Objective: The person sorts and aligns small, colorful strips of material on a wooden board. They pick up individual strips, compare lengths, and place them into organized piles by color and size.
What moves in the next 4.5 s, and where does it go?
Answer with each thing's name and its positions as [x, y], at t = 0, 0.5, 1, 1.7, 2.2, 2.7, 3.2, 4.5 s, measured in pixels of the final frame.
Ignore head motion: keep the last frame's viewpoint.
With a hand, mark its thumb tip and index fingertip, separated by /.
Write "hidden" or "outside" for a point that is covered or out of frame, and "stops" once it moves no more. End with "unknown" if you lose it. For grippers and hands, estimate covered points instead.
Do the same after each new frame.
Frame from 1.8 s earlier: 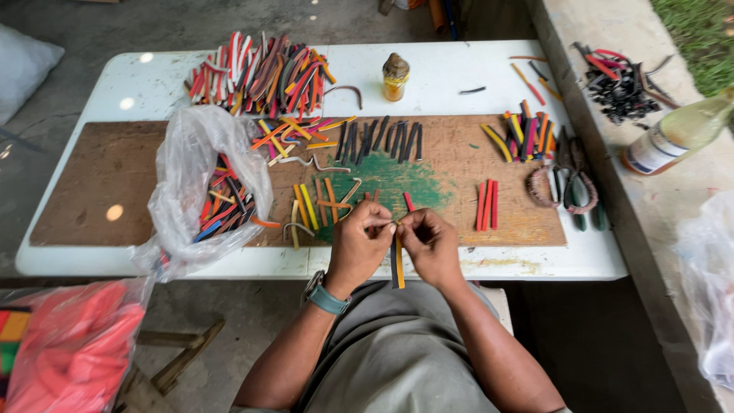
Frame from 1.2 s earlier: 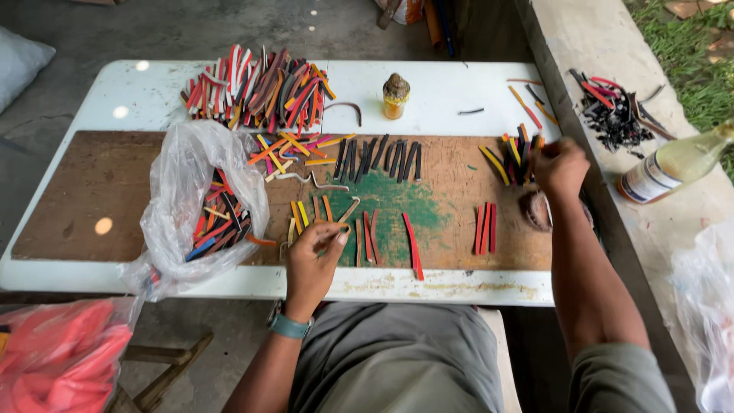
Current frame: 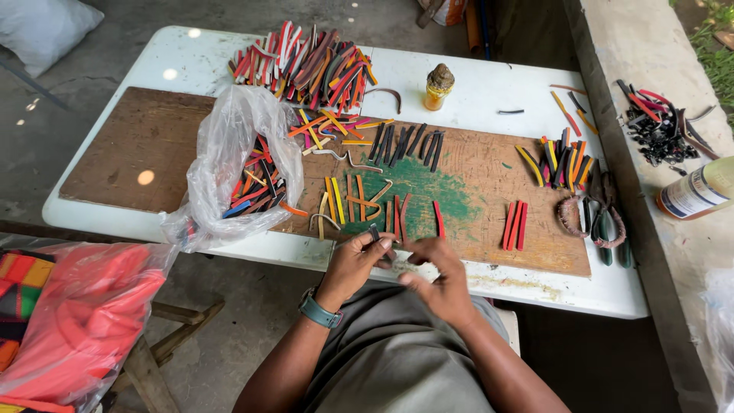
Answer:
long black strip: [377, 241] [396, 266] [368, 244] [370, 236] [399, 229] [437, 211] [431, 217] [448, 242]
short black strip: hidden [464, 154] [506, 162] stops
thin tan strip: [381, 192] [381, 192] [381, 192] [389, 194] [441, 154] [429, 204] [445, 235] [453, 248]
left hand: [387, 241]/[396, 238] [405, 262]/[407, 257] [369, 243]/[374, 228] [371, 235]/[362, 224] [399, 228]/[400, 219] [437, 212]/[443, 210] [434, 222]/[437, 215] [440, 268]/[457, 233]
right hand: [391, 280]/[400, 246] [457, 182]/[454, 172] [501, 178]/[524, 146] [397, 181]/[394, 176] [454, 161]/[454, 157] [444, 235]/[448, 233] [441, 266]/[439, 259] [447, 276]/[459, 220]

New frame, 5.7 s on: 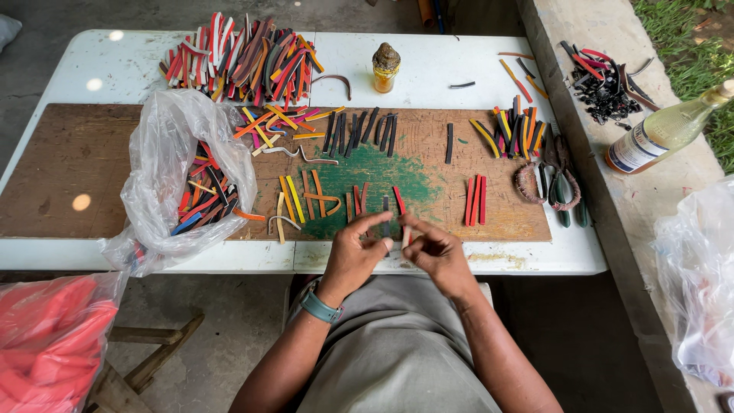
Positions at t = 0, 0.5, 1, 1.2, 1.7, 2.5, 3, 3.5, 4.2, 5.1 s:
long black strip: [385, 224] [400, 225] [405, 226] [404, 225] [404, 224] [402, 222] [399, 224] [400, 225] [395, 233] [391, 232]
thin tan strip: [406, 237] [429, 229] [414, 233] [414, 232] [412, 232] [410, 231] [408, 229] [406, 230] [400, 238] [399, 239]
left hand: [389, 242]/[391, 214] [397, 243]/[406, 211] [401, 250]/[411, 215] [402, 251]/[411, 214] [401, 250]/[409, 212] [397, 240]/[408, 207] [396, 240]/[406, 209] [397, 240]/[406, 211] [392, 240]/[403, 221] [390, 240]/[396, 221]
right hand: [408, 254]/[407, 219] [428, 252]/[433, 201] [414, 254]/[418, 203] [413, 255]/[419, 202] [410, 254]/[417, 203] [411, 245]/[430, 196] [408, 243]/[427, 200] [407, 244]/[424, 202] [402, 244]/[421, 198] [404, 242]/[416, 208]

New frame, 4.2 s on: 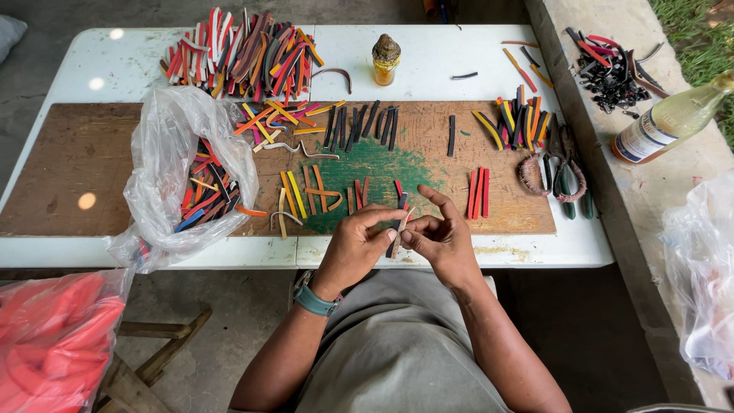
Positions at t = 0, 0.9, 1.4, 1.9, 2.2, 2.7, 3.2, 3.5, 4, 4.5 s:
long black strip: [397, 225] [393, 224] [395, 226] [397, 230] [393, 235] [394, 232] [396, 235] [396, 233] [395, 237] [401, 242]
thin tan strip: [403, 229] [402, 231] [402, 229] [403, 230] [398, 237] [401, 236] [402, 237] [401, 237] [401, 239] [406, 244]
left hand: [394, 232]/[405, 212] [392, 232]/[398, 212] [393, 231]/[399, 215] [396, 235]/[402, 217] [393, 232]/[386, 204] [393, 222]/[380, 211] [392, 224]/[383, 208] [393, 224]/[381, 207] [395, 226]/[383, 208] [397, 222]/[387, 204]
right hand: [405, 236]/[423, 189] [407, 233]/[419, 199] [406, 233]/[417, 199] [406, 233]/[419, 197] [407, 229]/[408, 209] [409, 225]/[409, 225] stops

